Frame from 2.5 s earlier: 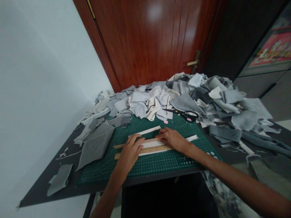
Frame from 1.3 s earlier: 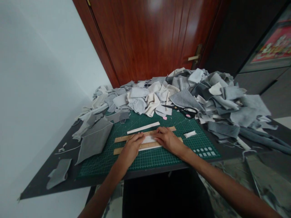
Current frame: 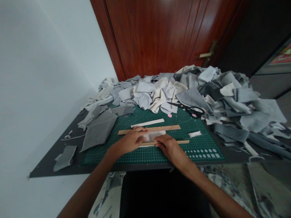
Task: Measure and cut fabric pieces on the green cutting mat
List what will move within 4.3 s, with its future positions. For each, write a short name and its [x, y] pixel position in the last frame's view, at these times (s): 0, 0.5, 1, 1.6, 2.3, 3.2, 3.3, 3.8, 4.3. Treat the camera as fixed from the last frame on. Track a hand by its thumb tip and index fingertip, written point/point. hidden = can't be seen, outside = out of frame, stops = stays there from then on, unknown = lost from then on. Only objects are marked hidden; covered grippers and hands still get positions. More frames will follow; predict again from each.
wooden ruler: [152, 143] [153, 147] [152, 148] [152, 148] [151, 148] [154, 156] [157, 158] [180, 142] [163, 136]
left hand: [146, 138]/[150, 132] [147, 145]/[150, 132] [146, 147]/[150, 132] [145, 141]/[149, 133] [143, 137]/[150, 132] [140, 139]/[148, 131] [140, 139]/[149, 131] [142, 143]/[141, 122] [141, 144]/[144, 125]
right hand: [157, 144]/[153, 145] [162, 153]/[152, 147] [162, 158]/[152, 148] [159, 152]/[153, 148] [156, 151]/[153, 147] [161, 163]/[157, 153] [164, 163]/[160, 156] [190, 145]/[181, 141] [171, 137]/[163, 135]

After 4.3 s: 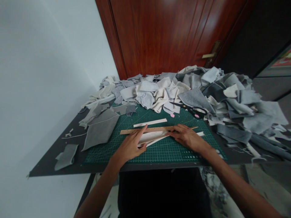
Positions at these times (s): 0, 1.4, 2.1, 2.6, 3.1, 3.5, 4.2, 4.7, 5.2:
wooden ruler: [166, 136] [152, 133] [165, 126] [173, 104] [162, 108] [160, 115] [158, 119] stops
folded off-white fabric piece: [149, 138] [150, 140] [148, 142] [150, 142] [123, 102] stops
left hand: [144, 143]/[147, 125] [149, 145]/[155, 145] [145, 147]/[148, 141] [146, 139]/[149, 138] [148, 125]/[152, 124] [149, 127]/[151, 124] [153, 130]/[157, 124] [152, 131]/[157, 125] [151, 130]/[154, 127]
right hand: [174, 137]/[166, 135] [160, 132]/[156, 132] [171, 127]/[167, 125] [181, 110]/[177, 107] [167, 110]/[164, 109] [163, 115]/[162, 117] [160, 120]/[158, 120] stops

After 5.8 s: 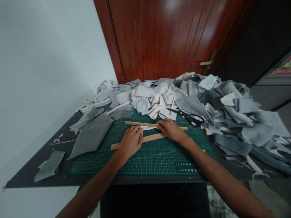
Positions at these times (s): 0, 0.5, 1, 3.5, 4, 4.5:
wooden ruler: [155, 125] [157, 124] [161, 119] [131, 124] stops
narrow white fabric strip: [145, 128] [145, 128] [116, 124] [109, 124] stops
left hand: [141, 134]/[143, 135] [136, 132]/[137, 132] [108, 121]/[108, 114] unknown
right hand: [158, 126]/[156, 126] [160, 124]/[159, 125] [163, 120]/[161, 119] unknown

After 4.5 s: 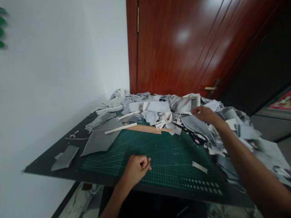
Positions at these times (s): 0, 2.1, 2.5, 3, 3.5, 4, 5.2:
wooden ruler: [148, 129] [148, 129] [154, 136] [154, 132] [153, 130] [153, 130] [160, 133]
pale rectangular fabric piece: hidden [148, 156] [148, 155] [149, 154] [150, 149] [148, 150] [157, 162]
left hand: [149, 159]/[141, 169] [135, 151]/[127, 138] [133, 151]/[131, 139] [139, 151]/[140, 143] [151, 159]/[156, 162] [133, 146]/[135, 144] [142, 158]/[147, 144]
right hand: [191, 112]/[192, 113] [165, 141]/[165, 142] [173, 145]/[170, 136] [175, 138]/[173, 133] unknown

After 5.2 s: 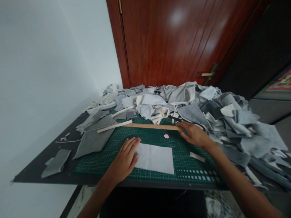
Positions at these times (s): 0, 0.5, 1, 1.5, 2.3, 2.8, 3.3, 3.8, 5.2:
wooden ruler: [156, 127] [153, 159] [153, 160] [153, 159] [156, 159] [155, 159] [157, 160] [157, 160] [154, 158]
pink tailor's chalk: [166, 136] [166, 136] [166, 136] [166, 136] [166, 138] [148, 141] [137, 146] [131, 152] [144, 153]
left hand: [138, 155]/[141, 141] [140, 176]/[152, 167] [141, 177]/[154, 166] [146, 177]/[154, 162] [152, 184]/[152, 159] [151, 183]/[153, 160] [147, 174]/[152, 161] [148, 174]/[153, 162] [145, 180]/[154, 161]
right hand: [179, 130]/[175, 127] [178, 167]/[173, 159] [179, 167]/[174, 160] [179, 165]/[174, 160] [166, 136]/[166, 137] [148, 142]/[149, 143] [137, 147]/[136, 150] [132, 151]/[132, 154] [145, 154]/[146, 154]

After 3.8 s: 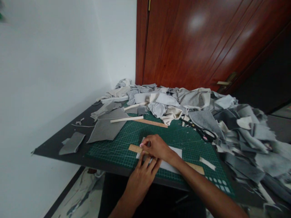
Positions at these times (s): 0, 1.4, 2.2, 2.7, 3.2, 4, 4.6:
wooden ruler: [164, 158] [162, 156] [165, 157] [165, 157] [165, 158] [172, 170] [180, 136]
pink tailor's chalk: [142, 145] [155, 148] [180, 157] [185, 159] [181, 137] [183, 137] hidden
left hand: [156, 170]/[161, 159] [151, 175]/[162, 158] [150, 173]/[164, 158] [150, 173]/[164, 158] [152, 173]/[163, 156] [146, 168]/[146, 150] [151, 160]/[153, 145]
right hand: [142, 145]/[141, 147] [155, 149]/[155, 150] [182, 158]/[182, 160] [187, 159]/[187, 162] [182, 141]/[180, 137] [193, 183]/[189, 176] [200, 133]/[198, 134]

